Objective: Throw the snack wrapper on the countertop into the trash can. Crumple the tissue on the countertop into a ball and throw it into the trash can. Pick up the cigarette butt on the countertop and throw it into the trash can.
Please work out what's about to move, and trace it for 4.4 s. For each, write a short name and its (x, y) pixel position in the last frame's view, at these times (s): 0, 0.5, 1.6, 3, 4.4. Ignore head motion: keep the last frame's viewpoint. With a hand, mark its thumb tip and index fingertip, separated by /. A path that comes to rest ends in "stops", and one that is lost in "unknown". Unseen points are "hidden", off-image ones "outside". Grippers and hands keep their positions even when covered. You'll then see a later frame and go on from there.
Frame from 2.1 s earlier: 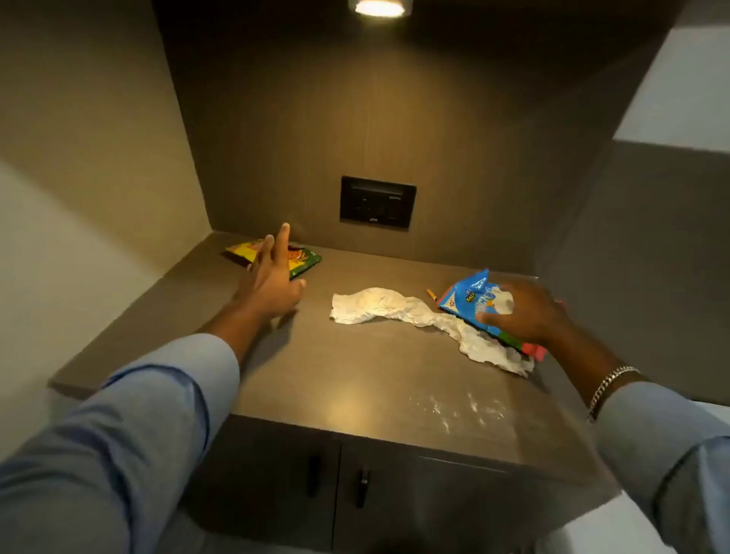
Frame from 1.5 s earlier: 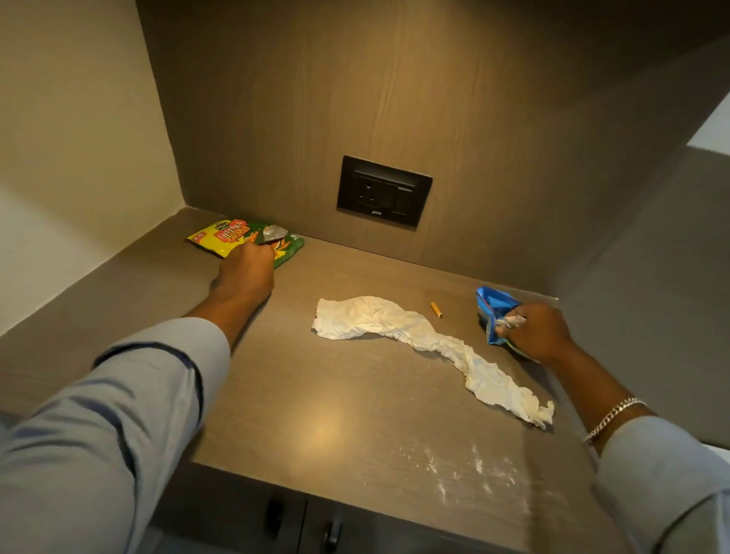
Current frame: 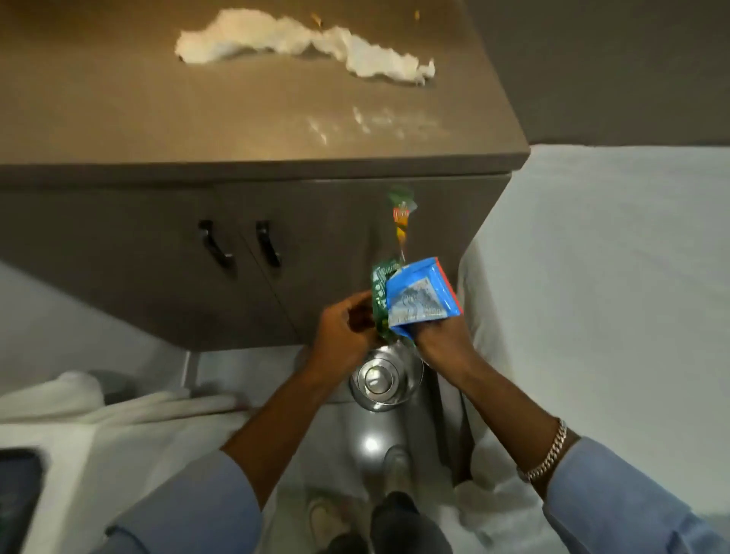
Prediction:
yellow and green snack wrapper: (389, 274) (368, 347) hidden (393, 359) hidden
blue snack wrapper: (420, 296) (385, 354) (381, 361) stops
white tissue: (310, 41) hidden (297, 21) (404, 329) hidden
left hand: (391, 342)/(382, 301) (380, 387)/(378, 367) (245, 38)/outside (402, 325)/(400, 317) (314, 18)/(323, 18)
right hand: (400, 320)/(403, 309) (393, 369)/(395, 363) (384, 28)/outside (409, 334)/(405, 317) (430, 10)/(418, 21)

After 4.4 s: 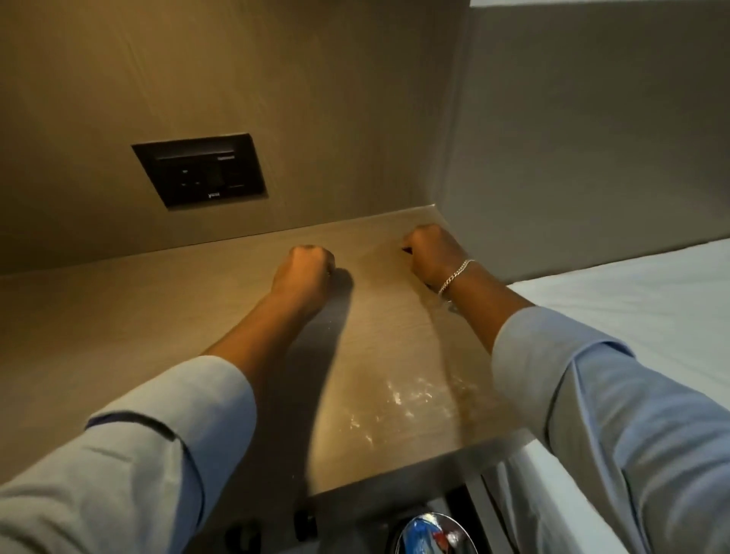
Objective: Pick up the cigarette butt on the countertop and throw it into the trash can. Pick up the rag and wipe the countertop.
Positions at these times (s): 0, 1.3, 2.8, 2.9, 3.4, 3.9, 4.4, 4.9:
green rag: hidden hidden outside outside outside outside outside (499, 344)
perforated metal trash can: (436, 537) (436, 537) (436, 537) (436, 537) (436, 537) outside outside outside
left hand: (323, 281)/(330, 275) outside outside outside outside outside outside outside
right hand: (426, 254)/(415, 259) outside outside outside outside outside outside (524, 379)/(486, 335)

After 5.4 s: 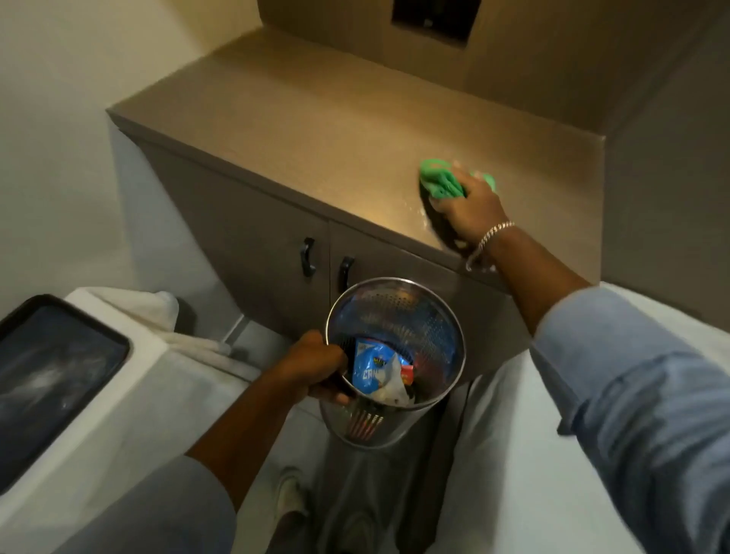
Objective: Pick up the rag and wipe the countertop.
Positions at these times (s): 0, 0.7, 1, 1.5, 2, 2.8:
green rag: (449, 182) (487, 243) (422, 357) (381, 431) (372, 443) outside
perforated metal trash can: (392, 354) (416, 368) (409, 376) (366, 446) (369, 449) hidden
left hand: (342, 364)/(353, 363) (375, 382)/(376, 369) (384, 392)/(375, 380) (346, 459)/(337, 448) (359, 455)/(351, 453) outside
right hand: (432, 199)/(442, 164) (484, 263)/(471, 238) (427, 394)/(415, 347) (382, 461)/(387, 425) (378, 467)/(374, 435) (5, 394)/(24, 352)

